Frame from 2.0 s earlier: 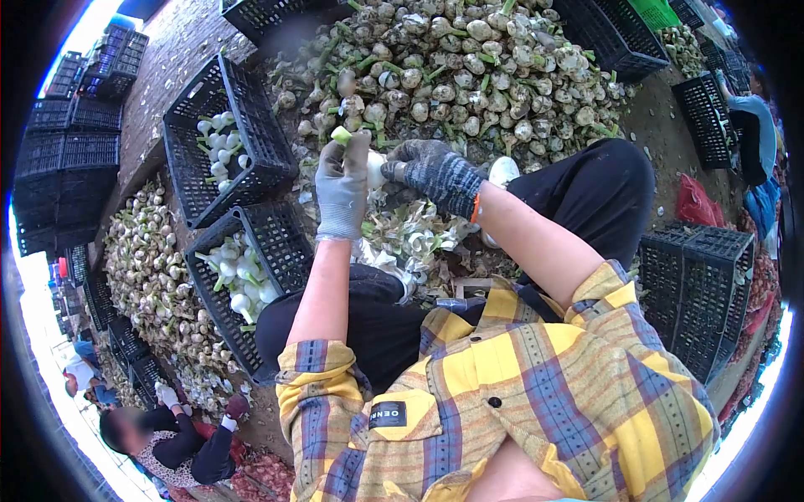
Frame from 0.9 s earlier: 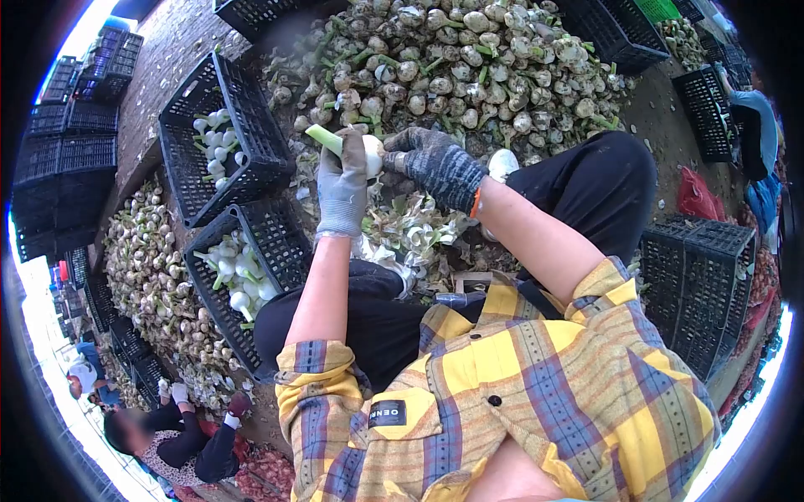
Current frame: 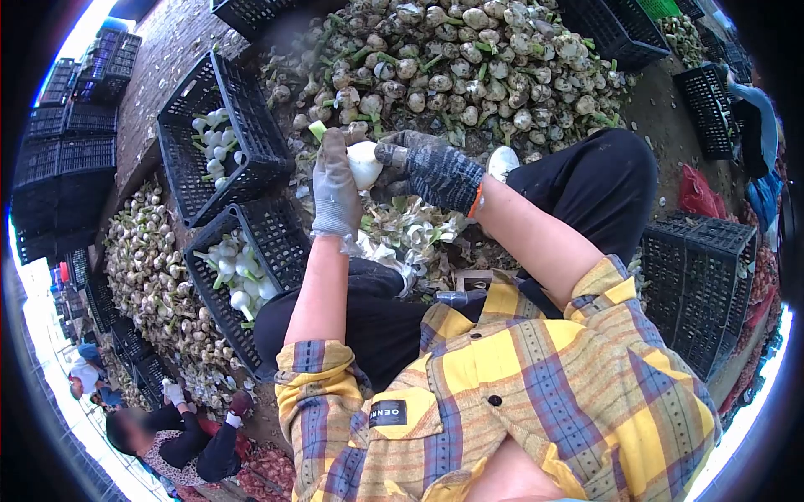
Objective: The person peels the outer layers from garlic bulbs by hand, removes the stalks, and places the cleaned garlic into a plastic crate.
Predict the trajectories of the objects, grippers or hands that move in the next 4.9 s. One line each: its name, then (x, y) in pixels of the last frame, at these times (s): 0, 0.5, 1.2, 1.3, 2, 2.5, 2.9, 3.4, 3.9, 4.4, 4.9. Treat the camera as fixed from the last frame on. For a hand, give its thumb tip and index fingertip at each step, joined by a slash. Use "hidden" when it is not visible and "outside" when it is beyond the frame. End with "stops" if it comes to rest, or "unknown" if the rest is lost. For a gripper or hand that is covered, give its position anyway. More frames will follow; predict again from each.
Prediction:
large white garlic bulb with green stalk: (362, 163) (359, 162) (359, 166) (359, 165) (349, 158) (355, 154) (354, 159) (353, 165) (355, 167) (359, 174) (356, 180)
left hand: (328, 132)/(359, 136) (324, 135)/(358, 132) (336, 140)/(355, 136) (332, 140)/(353, 136) (324, 141)/(346, 137) (324, 137)/(352, 133) (330, 136)/(358, 134) (327, 145)/(357, 142) (323, 148)/(351, 146) (332, 153)/(360, 152) (335, 158)/(355, 150)
right hand: (378, 148)/(369, 153) (384, 144)/(369, 155) (379, 161)/(370, 161) (379, 164)/(372, 161) (383, 168)/(389, 156) (374, 149)/(375, 156) (368, 147)/(363, 156) (371, 163)/(367, 166) (371, 145)/(381, 126) (367, 106)/(371, 113) (382, 129)/(381, 131)

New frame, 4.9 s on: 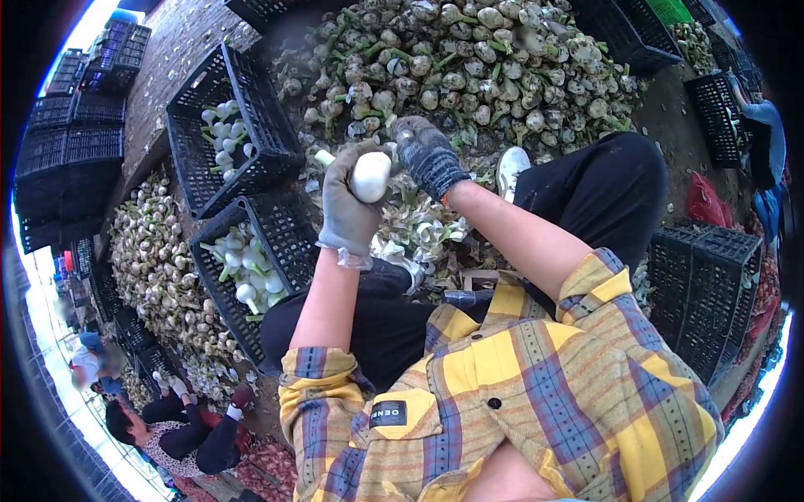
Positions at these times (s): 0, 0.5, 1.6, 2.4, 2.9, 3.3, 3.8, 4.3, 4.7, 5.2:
garlic bulb with thick green stalk: hidden hidden hidden (371, 146) (383, 151) (385, 153) (390, 155) (394, 154) (402, 153) (406, 154)
left hand: (349, 153)/(370, 145) (350, 152)/(375, 155) (370, 132)/(388, 130) (342, 135)/(362, 128) (367, 139)/(369, 130) (366, 136)/(373, 134) (366, 134)/(378, 134) (369, 130)/(392, 136) (381, 134)/(401, 140) (386, 143)/(404, 141)
right hand: (397, 125)/(395, 127) (390, 152)/(396, 158) (491, 87)/(487, 79) (402, 143)/(401, 140) (391, 143)/(393, 145) (400, 150)/(401, 148) (410, 147)/(403, 144) (415, 139)/(407, 136) (418, 142)/(407, 138) (418, 144)/(409, 142)

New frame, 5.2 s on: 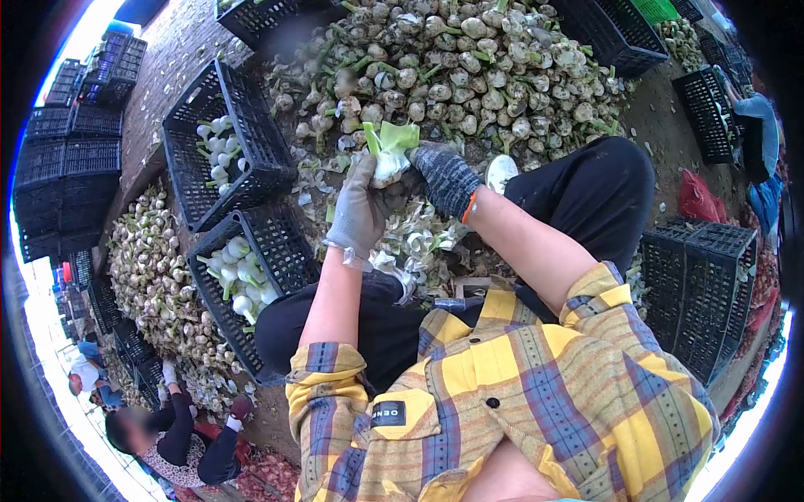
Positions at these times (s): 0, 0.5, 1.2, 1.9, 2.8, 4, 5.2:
garlic bulb with thick green stalk: (388, 167) (389, 163) (342, 177) (376, 189) (355, 188) hidden hidden
left hand: (368, 157)/(386, 155) (369, 153)/(388, 149) (314, 160)/(337, 155) (352, 153)/(377, 158) (331, 167)/(340, 149) (277, 160)/(294, 150) (316, 137)/(335, 126)
right hand: (400, 156)/(392, 155) (412, 150)/(401, 149) (407, 185)/(408, 162) (388, 181)/(384, 182) (374, 184)/(372, 170) (464, 69)/(482, 62) (350, 145)/(352, 151)

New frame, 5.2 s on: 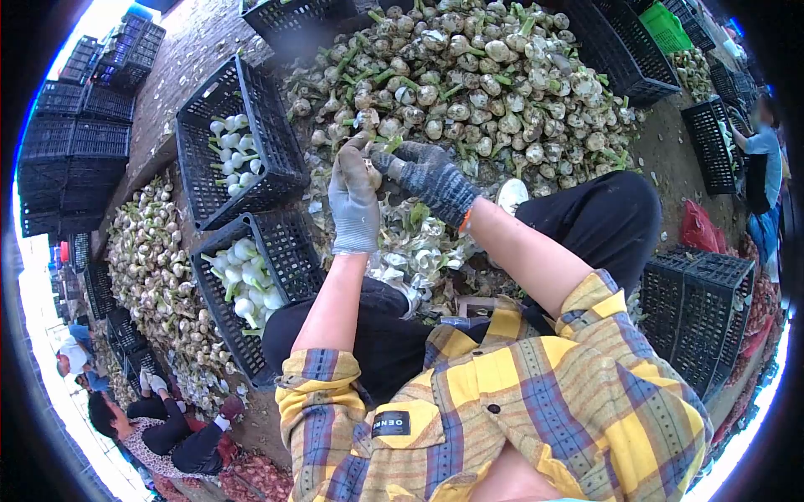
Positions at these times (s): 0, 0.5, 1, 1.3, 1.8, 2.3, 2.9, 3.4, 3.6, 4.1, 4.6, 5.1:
small garlic bulb with green stalk: (372, 172) (373, 176) (381, 176) (384, 164) (381, 166) (391, 165) (360, 174) (379, 183) (377, 182) (366, 181) (390, 193) (383, 174)
left hand: (348, 151)/(364, 141) (358, 153)/(371, 147) (367, 147)/(373, 147) (378, 150)/(378, 148) (387, 158)/(387, 151) (381, 156)/(390, 153) (328, 151)/(363, 153) (357, 155)/(383, 157) (357, 154)/(379, 157) (334, 152)/(361, 154) (380, 171)/(382, 161) (363, 155)/(368, 151)
right hand: (378, 162)/(378, 167) (388, 171)/(382, 167) (398, 171)/(395, 166) (400, 159)/(397, 155) (405, 156)/(401, 150) (409, 157)/(406, 153) (399, 168)/(402, 165) (390, 182)/(385, 183) (395, 177)/(389, 186) (404, 183)/(409, 183) (402, 193)/(394, 192) (410, 168)/(410, 161)

